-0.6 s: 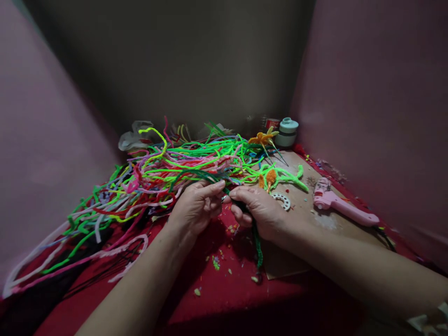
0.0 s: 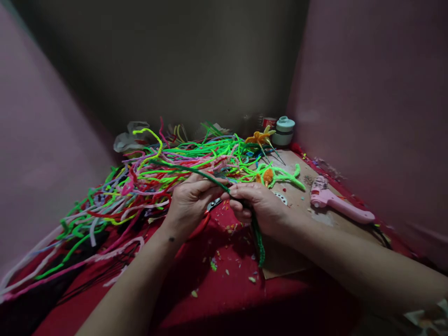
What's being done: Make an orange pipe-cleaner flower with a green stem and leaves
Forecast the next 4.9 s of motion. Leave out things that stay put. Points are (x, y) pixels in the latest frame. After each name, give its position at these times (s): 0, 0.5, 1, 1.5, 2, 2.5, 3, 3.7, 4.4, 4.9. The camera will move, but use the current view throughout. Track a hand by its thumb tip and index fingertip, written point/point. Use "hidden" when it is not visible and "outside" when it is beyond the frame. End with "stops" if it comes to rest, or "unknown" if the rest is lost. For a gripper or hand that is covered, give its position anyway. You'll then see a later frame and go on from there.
dark green pipe-cleaner leaf: (230, 191) (226, 198) (225, 203) (223, 202) (226, 197) (225, 199) (225, 212) (226, 202) (228, 189) (226, 189)
left hand: (224, 190)/(230, 183) (222, 200)/(228, 200) (215, 205)/(227, 207) (221, 208)/(221, 212) (228, 199)/(218, 210) (207, 207)/(213, 201) (216, 213)/(227, 212) (229, 207)/(220, 218) (233, 197)/(231, 204) (225, 188)/(218, 201)
right hand: (231, 194)/(226, 200) (229, 202)/(229, 208) (230, 207)/(233, 210) (231, 208)/(233, 220) (235, 201)/(236, 214) (231, 200)/(232, 211) (232, 215)/(234, 219) (234, 217)/(236, 228) (236, 199)/(244, 213) (225, 198)/(233, 213)

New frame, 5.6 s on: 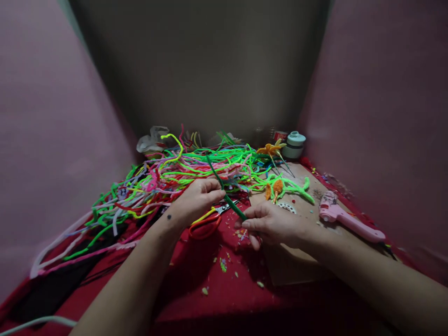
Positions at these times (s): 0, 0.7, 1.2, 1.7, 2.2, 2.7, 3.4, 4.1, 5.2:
dark green pipe-cleaner leaf: (227, 199) (235, 214) (241, 212) (242, 209) (236, 209) (244, 210) (238, 205) stops
left hand: (229, 194)/(219, 201) (234, 208)/(222, 214) (232, 196)/(228, 202) (232, 196)/(233, 199) (231, 192)/(230, 195) (233, 190)/(232, 191) (231, 184)/(225, 189) (232, 188)/(228, 200) (237, 190)/(228, 198)
right hand: (237, 225)/(249, 237) (232, 199)/(230, 202) (240, 203)/(239, 210) (235, 203)/(242, 216) (232, 196)/(239, 208) (232, 201)/(236, 209) (230, 207)/(232, 219) (233, 211)/(231, 219) (236, 213)/(238, 224)

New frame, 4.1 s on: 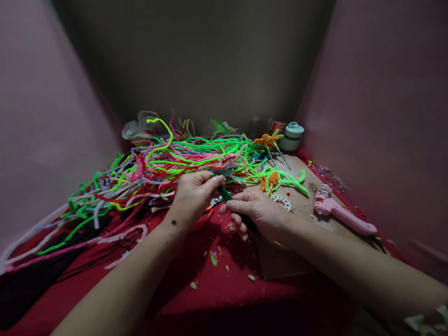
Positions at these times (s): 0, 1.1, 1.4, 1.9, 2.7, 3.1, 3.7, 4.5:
dark green pipe-cleaner leaf: (230, 200) (231, 198) (232, 196) (229, 193) (223, 186) (221, 183) (224, 186) (219, 182)
left hand: (225, 180)/(220, 192) (231, 182)/(221, 190) (238, 191)/(222, 199) (235, 187)/(224, 193) (232, 187)/(218, 196) (237, 192)/(229, 201) stops
right hand: (225, 205)/(223, 213) (228, 206)/(230, 218) (230, 205)/(231, 216) (229, 204)/(230, 215) (231, 204)/(230, 211) (230, 202)/(230, 210) (232, 203)/(233, 212) (233, 201)/(236, 205)

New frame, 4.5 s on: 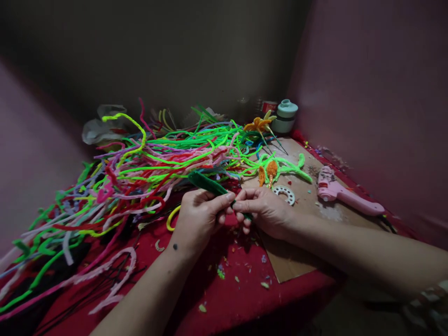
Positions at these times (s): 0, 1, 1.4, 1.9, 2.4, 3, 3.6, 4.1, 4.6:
dark green pipe-cleaner leaf: (212, 186) (208, 184) (207, 183) (221, 174) (225, 189) (234, 204) (228, 200) stops
left hand: (236, 194)/(231, 207) (232, 191)/(226, 203) (232, 190)/(223, 204) (228, 201)/(236, 196) (231, 205)/(234, 204) (227, 206)/(232, 213) (221, 205)/(222, 213) (222, 204)/(224, 210) (221, 204)/(222, 209)

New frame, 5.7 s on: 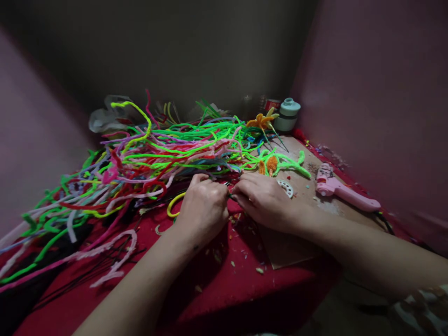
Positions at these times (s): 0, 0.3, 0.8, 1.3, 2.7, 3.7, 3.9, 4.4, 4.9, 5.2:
dark green pipe-cleaner leaf: (230, 191) (232, 193) (229, 192) (230, 189) (231, 188) (230, 188) (230, 189) (231, 196) (212, 165) (209, 166)
left hand: (221, 196)/(223, 206) (223, 194)/(225, 203) (221, 193)/(225, 200) (221, 193)/(225, 198) (227, 190)/(227, 200) (223, 193)/(226, 198) (225, 192)/(227, 199) (225, 193)/(225, 201) (234, 180)/(231, 195) (233, 179)/(226, 191)
right hand: (236, 191)/(237, 197) (239, 188)/(239, 192) (238, 189)/(239, 196) (233, 202)/(238, 206) (234, 195)/(237, 201) (238, 192)/(231, 194) (236, 193)/(234, 196) (232, 199)/(236, 208) (237, 179)/(242, 188) (232, 189)/(231, 195)

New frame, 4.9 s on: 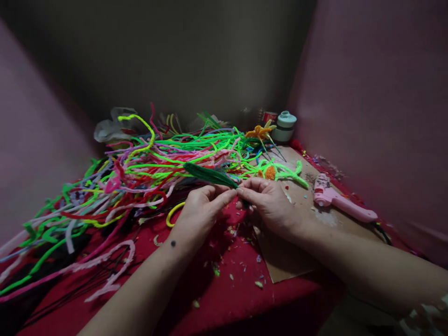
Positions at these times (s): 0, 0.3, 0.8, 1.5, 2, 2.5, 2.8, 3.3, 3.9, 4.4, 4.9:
dark green pipe-cleaner leaf: (212, 175) (209, 177) (217, 182) (220, 193) (220, 181) (216, 176) (216, 177) (207, 174) (212, 177) (215, 181) (215, 181)
small orange pipe-cleaner flower on stem: (268, 174) (268, 174) (268, 174) (268, 174) (268, 174) (268, 174) (268, 174) (268, 174) (268, 174) (270, 177) (276, 169)
left hand: (233, 190)/(230, 205) (232, 189)/(225, 201) (229, 187)/(225, 191) (220, 183)/(217, 191) (230, 189)/(224, 195) (234, 199)/(232, 203) (236, 199)/(233, 203) (225, 193)/(216, 201) (216, 197)/(209, 201) (261, 201)/(260, 203) (262, 191)/(265, 196)
right hand: (236, 190)/(240, 199) (231, 199)/(230, 206) (228, 210)/(238, 216) (225, 213)/(231, 224) (226, 206)/(232, 221) (230, 203)/(232, 219) (232, 207)/(234, 222) (240, 181)/(240, 194) (278, 196)/(275, 182) (278, 201)/(272, 182) (284, 198)/(278, 179)

